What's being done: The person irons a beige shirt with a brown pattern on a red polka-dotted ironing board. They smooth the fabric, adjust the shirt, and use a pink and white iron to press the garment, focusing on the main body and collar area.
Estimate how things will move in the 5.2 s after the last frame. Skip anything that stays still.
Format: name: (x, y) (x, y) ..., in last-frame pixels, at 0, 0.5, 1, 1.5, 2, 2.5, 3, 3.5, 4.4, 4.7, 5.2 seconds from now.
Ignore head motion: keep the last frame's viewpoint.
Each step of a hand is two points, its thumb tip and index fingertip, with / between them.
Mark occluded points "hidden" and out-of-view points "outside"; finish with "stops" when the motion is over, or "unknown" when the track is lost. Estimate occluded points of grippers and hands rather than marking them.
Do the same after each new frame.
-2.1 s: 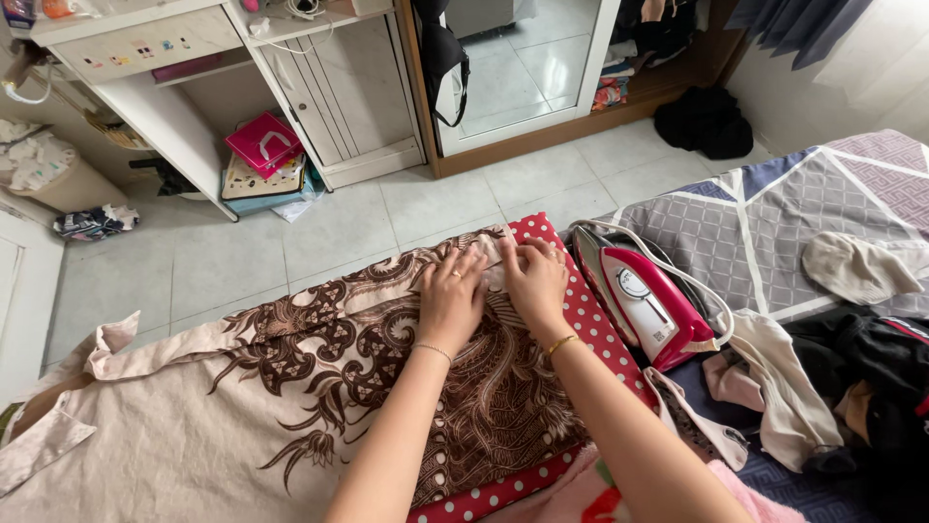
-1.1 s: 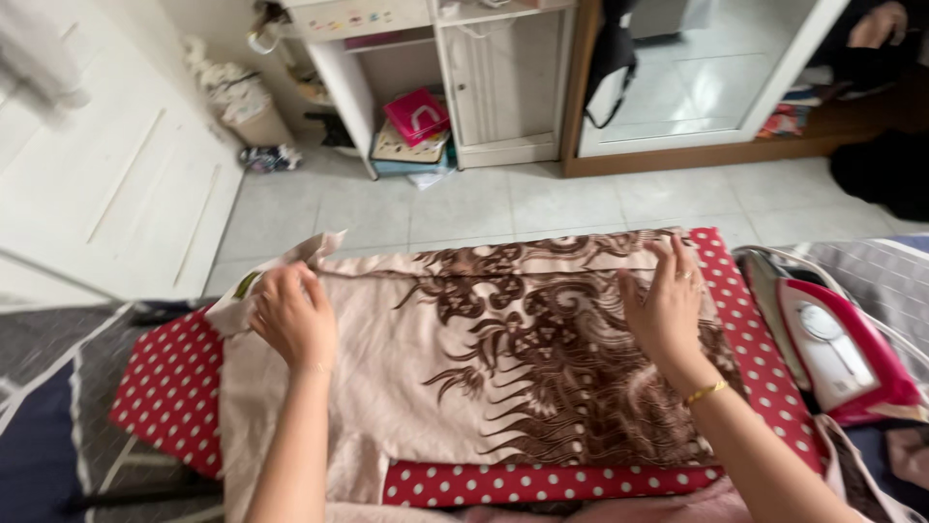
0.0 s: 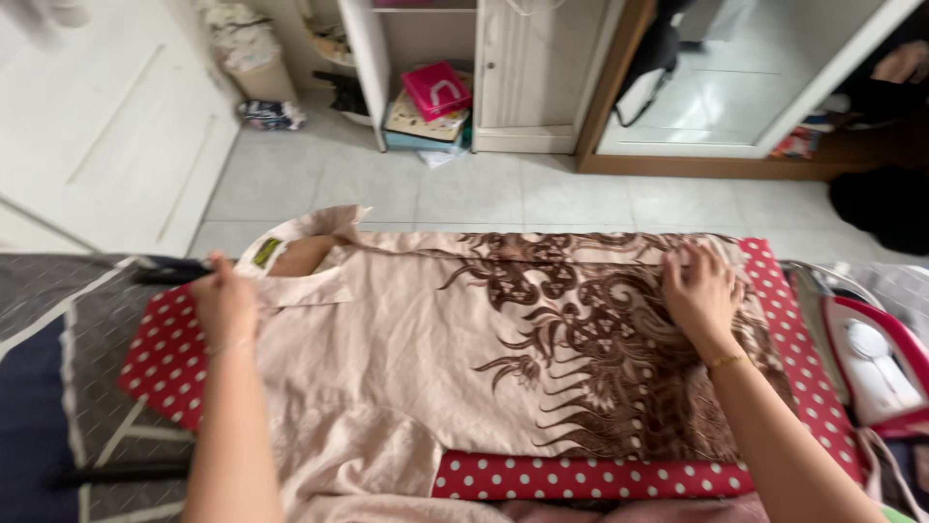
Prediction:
pink and white iron: (871, 363) (871, 363) (871, 363) (871, 363) (857, 328) (644, 370) (555, 350) (597, 397) (604, 353) (615, 357) (614, 365)
left hand: (219, 254)/(246, 290) (285, 262)/(239, 266) (336, 269)/(311, 243) (402, 322)/(377, 288) (493, 395)/(470, 345) (435, 341)/(423, 309) (404, 346)/(389, 311) (505, 384)/(491, 344) (501, 382)/(488, 340) stops
right hand: (668, 260)/(690, 246) (706, 243)/(743, 254) (732, 242)/(754, 242) (721, 337)/(741, 291) (875, 302)/(889, 275) (653, 340)/(634, 305) (549, 316)/(549, 285) (600, 341)/(583, 326) (593, 344)/(608, 294) (616, 310)/(612, 282) (585, 341)/(619, 278)

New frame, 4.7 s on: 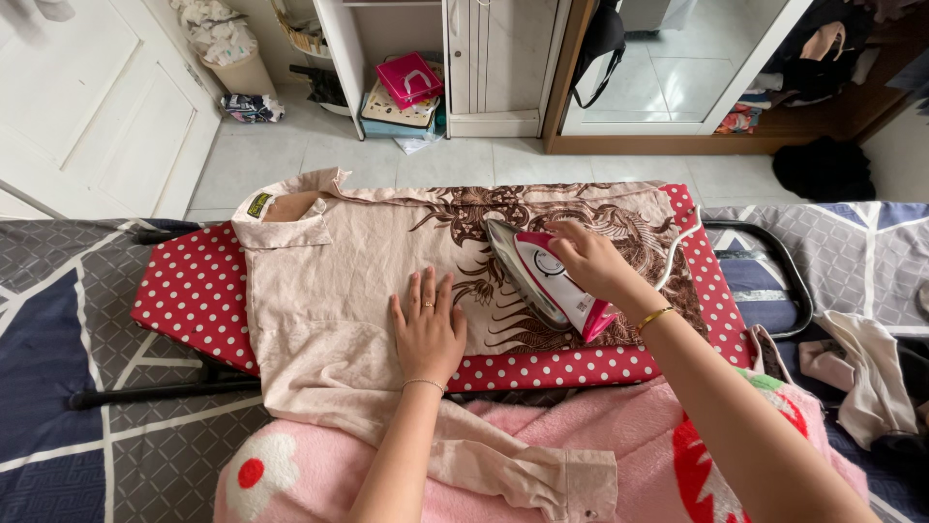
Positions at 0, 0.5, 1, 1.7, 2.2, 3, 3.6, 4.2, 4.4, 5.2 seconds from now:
pink and white iron: (549, 278) (542, 276) (589, 271) (623, 265) (646, 279) (683, 254) (688, 249) (680, 252) (603, 275) (501, 283)
left hand: (457, 309)/(446, 273) (455, 308)/(446, 272) (475, 310)/(448, 272) (546, 295)/(533, 259) (547, 297)/(533, 262) (546, 295)/(533, 261) (542, 295)/(531, 260) (534, 284)/(512, 248) (470, 261)/(460, 251) (380, 294)/(365, 266)
right hand: (548, 239)/(548, 220) (520, 261)/(547, 209) (593, 232)/(584, 228) (627, 227)/(621, 217) (652, 245)/(646, 231) (696, 216)/(690, 207) (704, 209)/(690, 204) (685, 210)/(685, 196) (619, 243)/(606, 218) (504, 245)/(489, 240)

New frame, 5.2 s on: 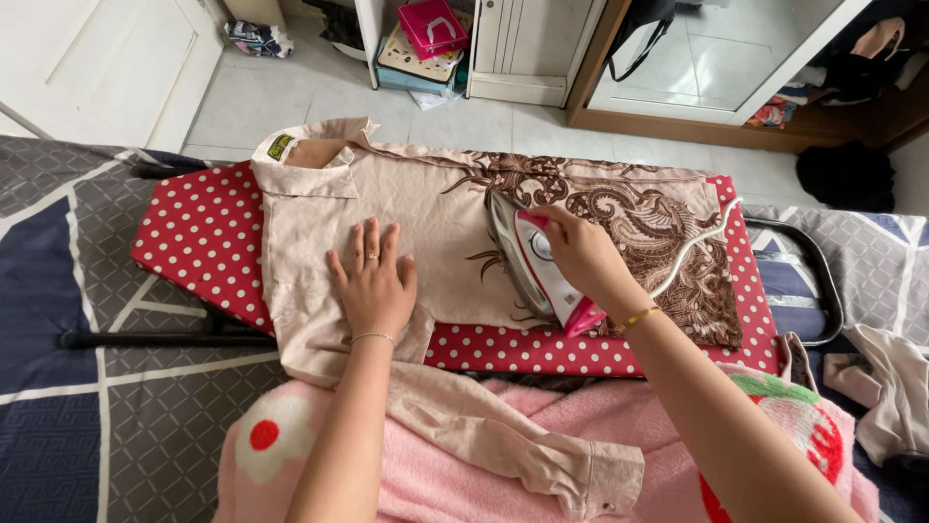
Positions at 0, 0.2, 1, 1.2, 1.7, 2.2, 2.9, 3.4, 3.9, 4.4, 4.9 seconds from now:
beige shirt with brown pattern: (467, 244) (467, 244) (467, 244) (467, 244) (467, 244) (467, 244) (467, 244) (467, 244) (467, 244) (488, 260) (470, 254)
pink and white iron: (540, 261) (540, 263) (558, 305) (576, 320) (716, 269) (712, 277) (763, 284) (853, 240) (832, 19) (533, 188) (493, 254)
left hand: (406, 259)/(393, 226) (408, 258)/(391, 224) (391, 267)/(366, 235) (379, 277)/(350, 245) (396, 289)/(367, 252) (462, 328)/(442, 277) (432, 352)/(434, 291) (699, 347)/(711, 317) (728, 365)/(720, 322) (306, 292)/(262, 303) (276, 322)/(261, 329)
right hand: (551, 221)/(533, 214) (534, 225)/(530, 212) (555, 266)/(548, 255) (570, 286)/(563, 268) (724, 220)/(714, 206) (723, 242)/(724, 220) (784, 243)/(779, 222) (880, 202)/(874, 178) (859, 37)/outside (551, 178)/(547, 130) (491, 239)/(473, 213)

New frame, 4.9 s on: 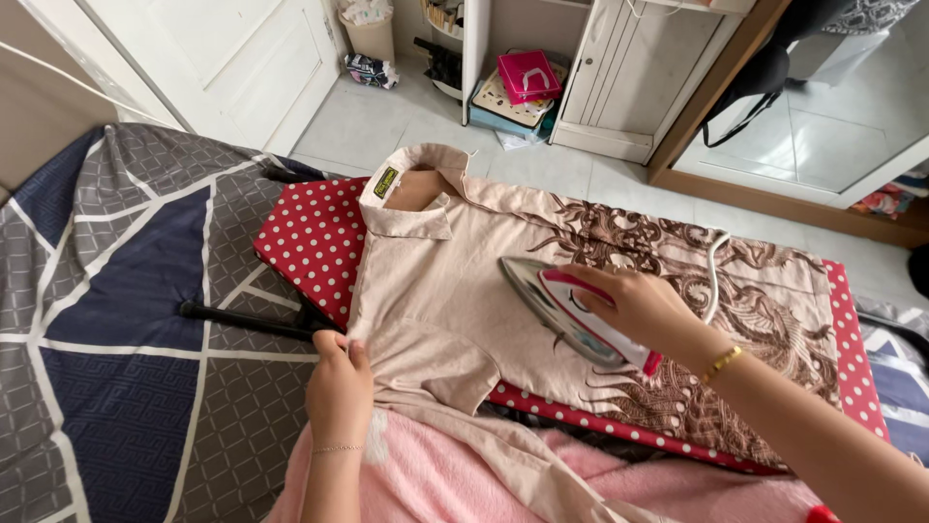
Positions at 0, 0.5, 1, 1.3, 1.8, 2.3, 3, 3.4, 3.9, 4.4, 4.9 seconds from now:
pink and white iron: (576, 312) (560, 307) (524, 308) (495, 273) (476, 287) (454, 287) (451, 291) (508, 336) (524, 345) (528, 344) (546, 352)
left hand: (357, 343)/(342, 346) (361, 292)/(337, 291) (398, 259)/(394, 230) (390, 256)/(384, 228) (370, 264)/(364, 233) (359, 261)/(354, 240) (360, 264)/(354, 243) (361, 266)/(355, 242) (357, 258)/(353, 236) (453, 292)/(445, 260) (463, 297)/(450, 263)
right hand: (577, 297)/(561, 268) (558, 290)/(548, 263) (516, 296)/(497, 272) (481, 249)/(470, 232) (465, 268)/(454, 251) (447, 267)/(440, 256) (435, 265)/(433, 252) (505, 314)/(497, 294) (520, 322)/(515, 299) (525, 316)/(521, 296) (544, 328)/(542, 309)

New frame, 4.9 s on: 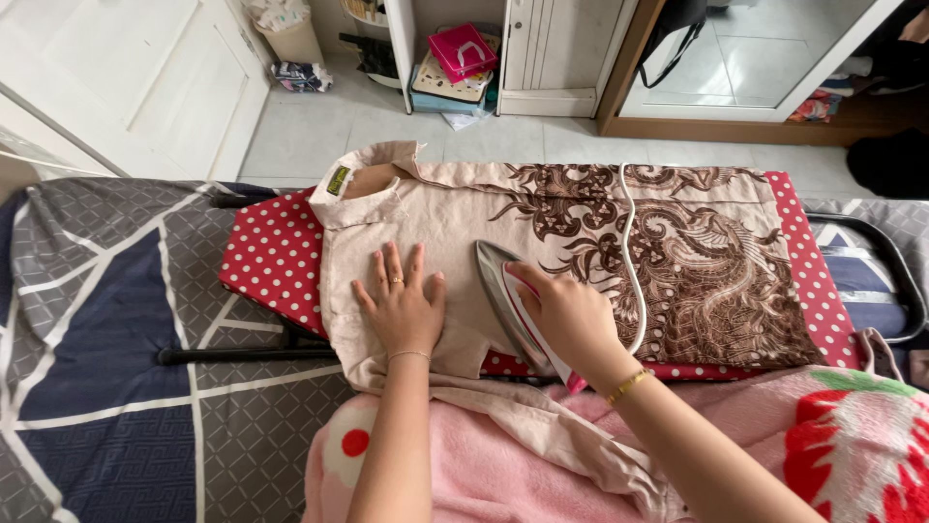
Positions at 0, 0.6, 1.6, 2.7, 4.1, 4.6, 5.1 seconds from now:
pink and white iron: (525, 312) (539, 263) (589, 307) (668, 291) (722, 292) (754, 278) (768, 275)
left hand: (435, 278)/(416, 247) (480, 290)/(470, 258) (515, 299)/(481, 261) (559, 308)/(525, 263) (634, 303)/(626, 266) stops
right hand: (519, 290)/(513, 272) (529, 225)/(522, 212) (586, 281)/(578, 262) (671, 261)/(666, 240) (724, 264)/(720, 241) (757, 248)/(754, 228) (779, 242)/(775, 226)

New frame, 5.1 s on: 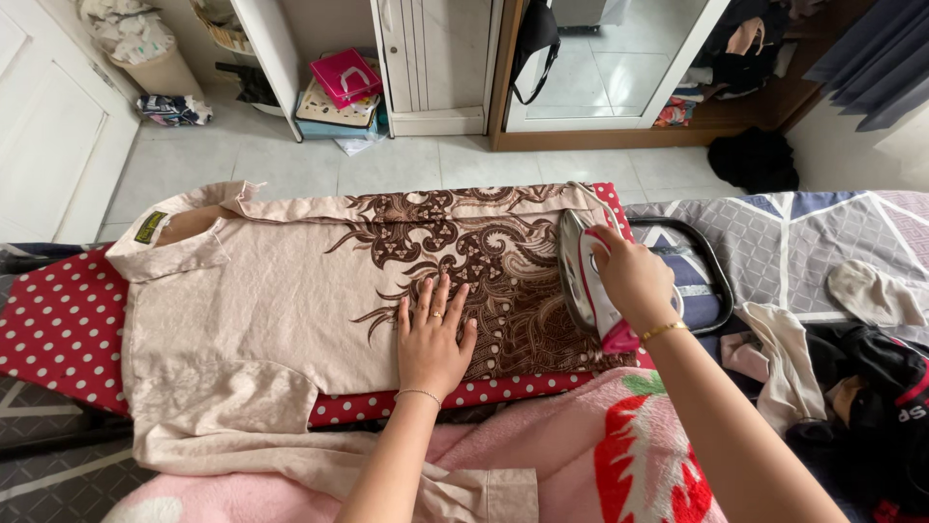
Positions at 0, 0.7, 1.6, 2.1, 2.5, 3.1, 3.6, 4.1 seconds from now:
pink and white iron: (594, 279) (622, 272) (627, 243) (561, 289) (539, 283) (594, 279) (438, 278) (328, 265)
left hand: (471, 320)/(464, 283) (473, 317)/(466, 279) (471, 317)/(464, 280) (467, 315)/(457, 277) (471, 316)/(465, 279) (470, 310)/(464, 280) (256, 265)/(244, 240) (261, 268)/(232, 240)
right hand: (596, 247)/(595, 231) (623, 238)/(623, 224) (632, 208)/(633, 196) (560, 263)/(552, 242) (536, 255)/(535, 236) (588, 245)/(585, 228) (425, 256)/(413, 237) (308, 236)/(307, 223)

